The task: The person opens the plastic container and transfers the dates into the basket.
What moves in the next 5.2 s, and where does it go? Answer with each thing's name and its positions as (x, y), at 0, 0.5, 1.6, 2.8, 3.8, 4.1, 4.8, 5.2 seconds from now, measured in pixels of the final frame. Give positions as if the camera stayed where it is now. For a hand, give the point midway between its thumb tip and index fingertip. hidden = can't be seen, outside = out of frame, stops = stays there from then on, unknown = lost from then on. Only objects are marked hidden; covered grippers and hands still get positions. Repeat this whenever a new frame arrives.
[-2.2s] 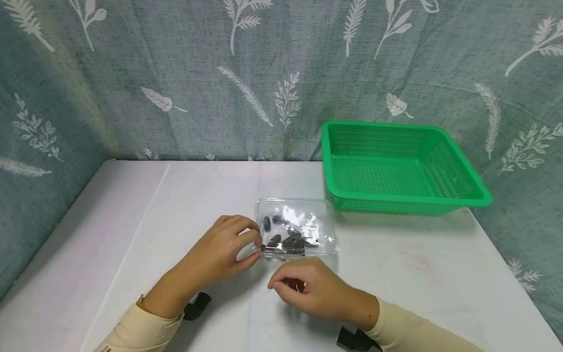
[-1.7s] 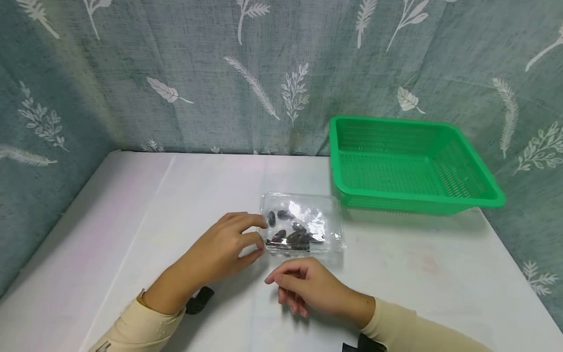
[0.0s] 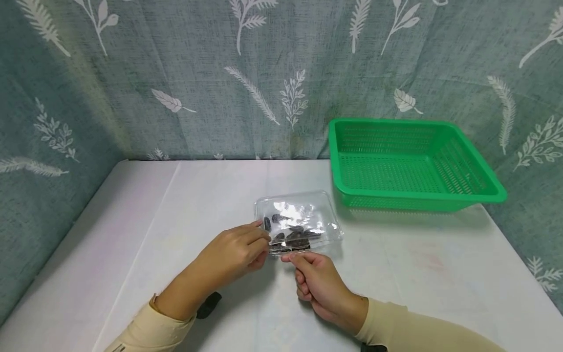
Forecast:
clear plastic clamshell container: (297, 225) (298, 225) (289, 219) (286, 216) stops
left hand: (255, 246) (253, 226) (249, 186) (246, 197) stops
right hand: (278, 257) (273, 257) (270, 261) (281, 251) (278, 238) (276, 242) (278, 244) (277, 236)

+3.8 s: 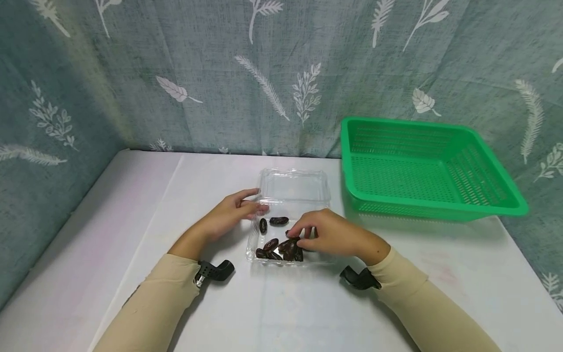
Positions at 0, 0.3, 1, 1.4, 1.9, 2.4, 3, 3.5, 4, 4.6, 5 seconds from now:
dark brown date: (291, 245) (291, 246) (291, 246) (292, 240) (316, 201) (353, 167) (368, 166) (379, 184) hidden hidden hidden
right hand: (286, 241) (284, 245) (285, 247) (285, 239) (314, 200) (350, 167) (365, 166) (362, 182) (359, 173) (320, 195) (299, 221)

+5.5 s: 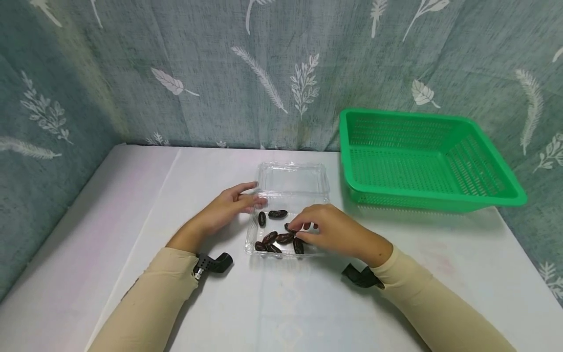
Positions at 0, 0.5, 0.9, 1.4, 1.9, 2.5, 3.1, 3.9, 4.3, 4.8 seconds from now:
dark brown date: (298, 246) (298, 246) (298, 246) (300, 246) (302, 246) (300, 247) (300, 238) (329, 176) (357, 155) (369, 164)
right hand: (285, 232) (286, 239) (287, 240) (290, 241) (291, 243) (293, 246) (294, 239) (324, 179) (352, 157) (360, 166)

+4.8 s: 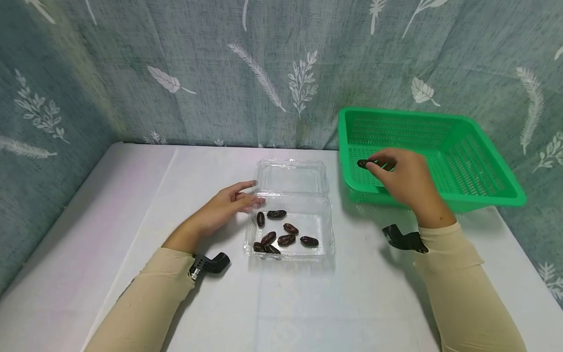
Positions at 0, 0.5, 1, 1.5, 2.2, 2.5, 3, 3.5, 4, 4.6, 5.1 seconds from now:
dark brown date: (367, 163) (363, 184) (364, 193) (357, 188) stops
right hand: (358, 165) (354, 180) (354, 189) (353, 181) (325, 182) (305, 202) (285, 221) (279, 233) (278, 240) (279, 241) (278, 235)

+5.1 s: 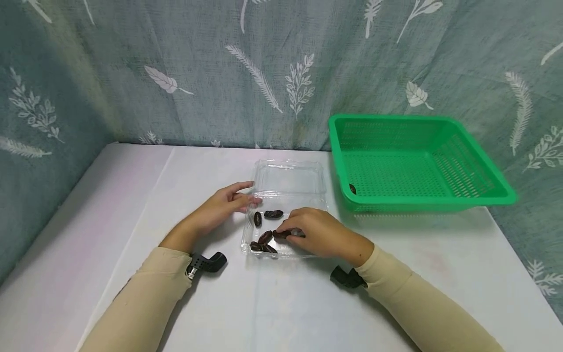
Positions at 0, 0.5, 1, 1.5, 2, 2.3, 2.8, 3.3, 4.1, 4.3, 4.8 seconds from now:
dark brown date: (282, 235) (293, 205) (338, 159) (358, 156) (359, 175) (357, 186) (358, 191) (359, 190) hidden hidden hidden
right hand: (275, 235) (288, 210) (333, 165) (351, 157) (350, 175) (347, 183) (345, 190) (345, 184) (319, 188) (309, 201) (293, 226)

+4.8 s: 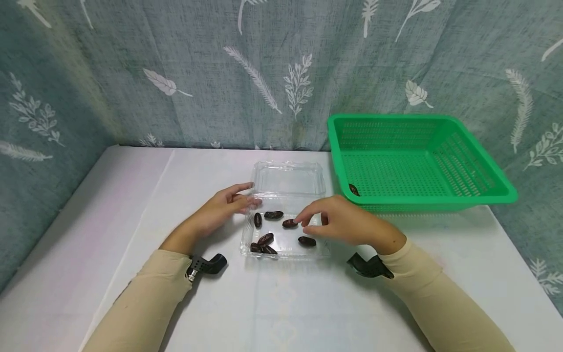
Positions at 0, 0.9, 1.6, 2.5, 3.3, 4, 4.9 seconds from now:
dark brown date: (307, 242) (303, 240) (305, 239) (313, 221) (330, 190) (361, 166) (365, 184)
right hand: (292, 227) (294, 240) (297, 242) (304, 226) (322, 193) (351, 167) (354, 183)

